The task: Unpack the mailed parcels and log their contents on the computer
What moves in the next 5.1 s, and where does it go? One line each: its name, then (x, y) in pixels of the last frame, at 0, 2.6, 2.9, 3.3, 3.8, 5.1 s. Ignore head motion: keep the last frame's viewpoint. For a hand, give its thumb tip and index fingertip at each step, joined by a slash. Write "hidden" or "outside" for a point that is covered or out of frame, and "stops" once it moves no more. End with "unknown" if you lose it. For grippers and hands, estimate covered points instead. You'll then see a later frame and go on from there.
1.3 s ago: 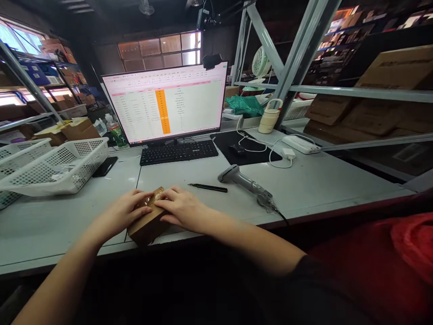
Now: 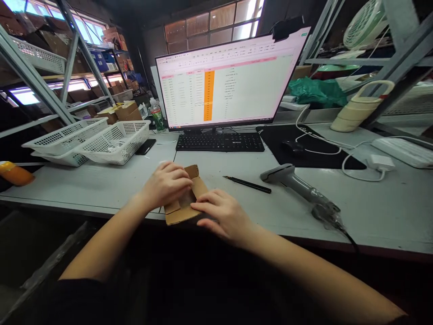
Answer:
small brown cardboard box: (184, 199) (125, 180) stops
flat beige and white beauty packet: hidden (200, 197) (200, 197) (200, 197) (199, 190) (180, 172)
gray handheld barcode scanner: (299, 188) (299, 188) (299, 188) (296, 184) (284, 184) (222, 215)
left hand: (187, 184)/(189, 185) (139, 196)/(99, 187) (139, 205)/(103, 197) (186, 194)/(191, 182) (202, 199)/(204, 171) (170, 168)/(170, 160)
right hand: (196, 216)/(191, 206) (232, 201)/(218, 201) (276, 176)/(281, 159) (279, 182)/(284, 164) (276, 188)/(282, 159) (227, 225)/(220, 193)

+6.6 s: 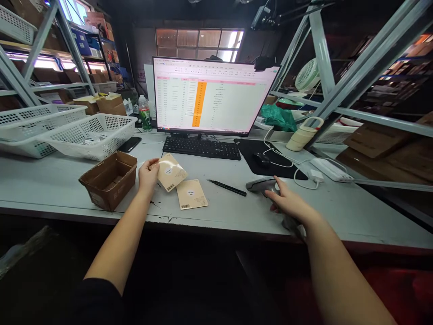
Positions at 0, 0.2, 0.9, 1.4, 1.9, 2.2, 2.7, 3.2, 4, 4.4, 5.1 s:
flat beige and white beauty packet: (170, 172) (168, 181) (192, 180) (190, 195) (189, 196) (165, 178) (159, 179) (156, 179) (184, 193) stops
flat beige and white beauty packet: (191, 194) (191, 194) (191, 194) (194, 193) (196, 192) (197, 191) (186, 199) (198, 208) (218, 219) (217, 222) (219, 224)
left hand: (159, 164)/(159, 159) (162, 164)/(160, 160) (181, 188)/(168, 172) (174, 191)/(169, 185) (182, 193)/(178, 187) (159, 183)/(156, 175) (152, 184)/(151, 175) (151, 185)/(144, 176) (179, 192)/(178, 187) (177, 193)/(177, 186) (175, 194)/(170, 178)
right hand: (263, 189)/(274, 177) (262, 188)/(274, 176) (200, 187)/(197, 184) (200, 194)/(198, 192) (200, 191)/(197, 184) (202, 195)/(203, 179) (196, 211)/(186, 205) (206, 213)/(200, 220) (219, 209)/(225, 215) stops

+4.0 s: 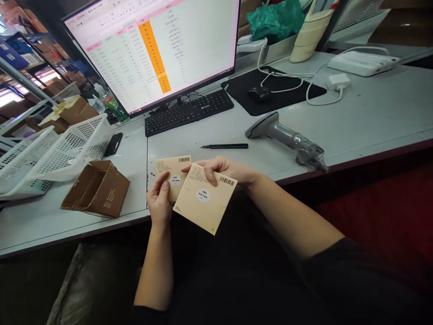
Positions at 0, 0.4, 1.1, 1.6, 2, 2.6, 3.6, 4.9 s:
flat beige and white beauty packet: (174, 177) (171, 177) (171, 176) (173, 174) (169, 175) (166, 177) (152, 188) (184, 204)
flat beige and white beauty packet: (205, 198) (206, 201) (208, 202) (201, 190) (206, 184) (207, 183) (206, 167) (200, 179)
left hand: (167, 179)/(165, 173) (166, 181)/(164, 172) (164, 182)/(154, 168) (168, 181)/(157, 165) (166, 186)/(150, 166) (168, 178)/(150, 170) (151, 182)/(164, 177) (170, 187)/(170, 181)
right hand: (206, 185)/(219, 185) (209, 188)/(219, 187) (209, 186)/(221, 187) (202, 180)/(210, 177) (206, 171)/(214, 170) (209, 168)/(216, 168) (209, 149)/(214, 150) (199, 173)/(197, 167)

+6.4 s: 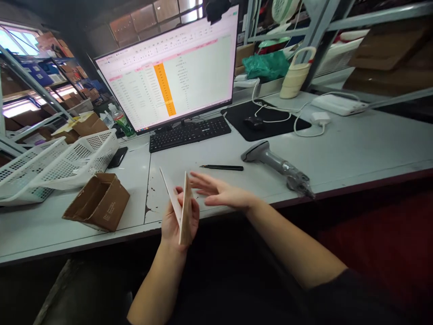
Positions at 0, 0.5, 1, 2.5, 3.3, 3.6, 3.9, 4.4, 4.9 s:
flat beige and white beauty packet: (170, 199) (209, 185) (221, 188) hidden (236, 201) (239, 202) (237, 202) (230, 200) (218, 196)
flat beige and white beauty packet: (185, 209) (325, 132) outside (400, 159) (331, 167) (323, 168) (317, 171) (297, 176) (215, 192)
left hand: (176, 195)/(175, 189) (203, 192)/(205, 176) (211, 189)/(210, 176) unknown
right hand: (204, 199)/(192, 174) (343, 147)/(331, 150) outside (375, 173)/(390, 185) (378, 173)/(375, 168) (367, 173)/(367, 168) (354, 172)/(355, 167) (329, 182)/(321, 169) (251, 176)/(239, 159)

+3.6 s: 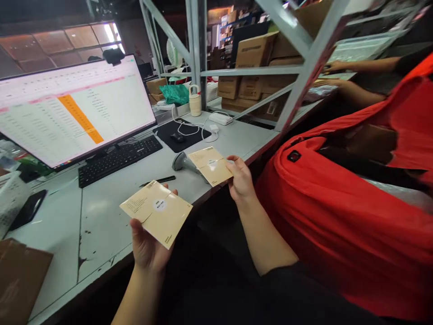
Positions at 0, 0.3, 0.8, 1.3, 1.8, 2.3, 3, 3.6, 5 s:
flat beige and white beauty packet: (157, 211) (155, 212) (154, 212) (150, 211) (96, 201) (77, 203) (80, 205) (78, 209) (83, 206)
flat beige and white beauty packet: (211, 165) (211, 168) (198, 175) (148, 208) (100, 200) (81, 203) (83, 205) (82, 209) (86, 206)
left hand: (129, 215)/(151, 187) (128, 212)/(152, 188) (131, 207)/(154, 190) (142, 205)/(142, 200) (102, 205)/(91, 199) (81, 203)/(77, 205) (79, 203)/(70, 200) (81, 204)/(86, 205) (85, 202)/(82, 200)
right hand: (226, 163)/(228, 159) (223, 164)/(226, 160) (211, 174)/(209, 167) (170, 185)/(161, 173) (173, 139)/(173, 134) (176, 137)/(176, 134) stops

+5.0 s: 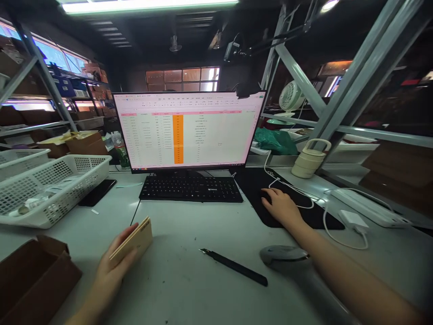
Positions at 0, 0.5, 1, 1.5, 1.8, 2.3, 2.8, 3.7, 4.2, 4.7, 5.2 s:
flat beige and white beauty packet: (131, 241) (126, 244) (131, 251) (126, 242) (137, 241) (127, 254) (135, 267) (124, 261) (118, 244) (101, 247) (94, 247)
flat beige and white beauty packet: (134, 244) (129, 247) (134, 254) (128, 243) (139, 244) (126, 247) (135, 265) (129, 263) (123, 247) (111, 255) (105, 255)
black computer mouse: (272, 199) (272, 198) (273, 199) (273, 199) (274, 199) (273, 200) (272, 199) (271, 198) (271, 199) (271, 200) (263, 197)
left hand: (137, 242)/(134, 227) (127, 246)/(130, 231) (129, 253)/(130, 255) (130, 242)/(130, 238) (142, 242)/(142, 234) (129, 245)/(124, 240) (140, 243)/(127, 219) (131, 237)/(135, 225) (126, 245)/(134, 229) (122, 244)/(131, 227) (120, 241)/(133, 228)
right hand: (264, 197)/(263, 191) (263, 197)/(263, 191) (264, 197)/(263, 191) (264, 197)/(263, 191) (264, 197)/(263, 191) (263, 198)/(263, 191) (239, 195)/(229, 189) (262, 196)/(262, 189) (263, 197)/(261, 191) (263, 197)/(262, 192) (254, 195)/(250, 187)

